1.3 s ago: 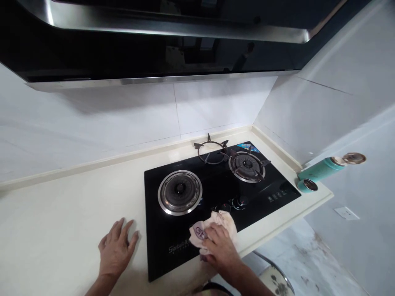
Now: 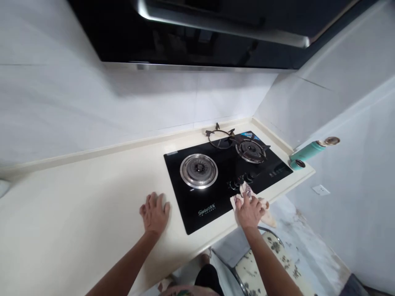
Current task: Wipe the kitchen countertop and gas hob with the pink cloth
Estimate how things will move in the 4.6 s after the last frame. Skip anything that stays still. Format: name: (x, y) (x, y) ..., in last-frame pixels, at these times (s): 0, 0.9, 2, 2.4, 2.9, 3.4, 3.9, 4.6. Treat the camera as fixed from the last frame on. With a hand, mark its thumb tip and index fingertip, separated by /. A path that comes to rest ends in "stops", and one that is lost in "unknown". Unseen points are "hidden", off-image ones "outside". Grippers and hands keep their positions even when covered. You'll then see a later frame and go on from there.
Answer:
pink cloth with purple label: (250, 205) (164, 245) (146, 230) (146, 230) (164, 219) outside (65, 246) (157, 257)
left hand: (166, 203)/(162, 195) (42, 276)/(46, 260) (47, 278)/(48, 262) (80, 261)/(73, 245) (174, 238)/(173, 219) outside (76, 240)/(65, 232) (160, 295)/(160, 267)
right hand: (240, 199)/(245, 193) (140, 279)/(138, 259) (171, 214)/(177, 201) (177, 210)/(183, 195) (182, 209)/(184, 196) (179, 211)/(184, 196) (176, 210)/(182, 198) (180, 209)/(184, 199)

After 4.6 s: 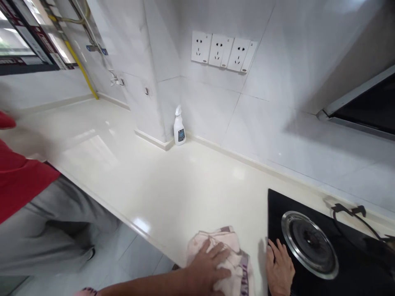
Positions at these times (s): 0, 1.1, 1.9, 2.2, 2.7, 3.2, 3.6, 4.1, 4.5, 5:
pink cloth with purple label: (219, 259) (209, 162) (244, 230) (231, 252) (237, 200) (181, 172) (208, 201) (184, 235) (156, 190) (197, 252)
left hand: outside/(231, 276) (221, 165)/(216, 157) (257, 261)/(263, 239) (237, 279)/(248, 276) (248, 212)/(249, 199) (192, 172)/(187, 165) (218, 213)/(215, 199) (190, 252)/(193, 229) (168, 188)/(162, 180) (209, 277)/(207, 251)

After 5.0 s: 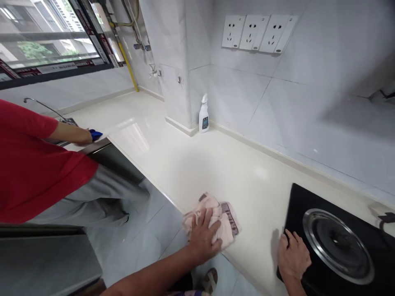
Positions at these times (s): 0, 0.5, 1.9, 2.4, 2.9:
pink cloth with purple label: (211, 222) (243, 258) (289, 288) (293, 270) (267, 250)
left hand: (220, 243)/(220, 223) (215, 224)/(218, 211) (197, 184)/(191, 181) stops
right hand: (284, 237)/(285, 231) (278, 238)/(279, 230) outside/(302, 279) outside (264, 244)/(281, 238)

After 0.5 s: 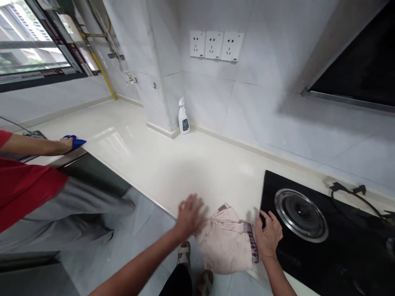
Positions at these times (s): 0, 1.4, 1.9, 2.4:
pink cloth with purple label: (226, 242) (267, 259) (271, 245) (249, 232)
left hand: (199, 216)/(202, 203) (180, 181)/(175, 180) stops
right hand: (255, 217)/(256, 211) (285, 264)/(275, 247) outside/(336, 291) (245, 226)/(259, 218)

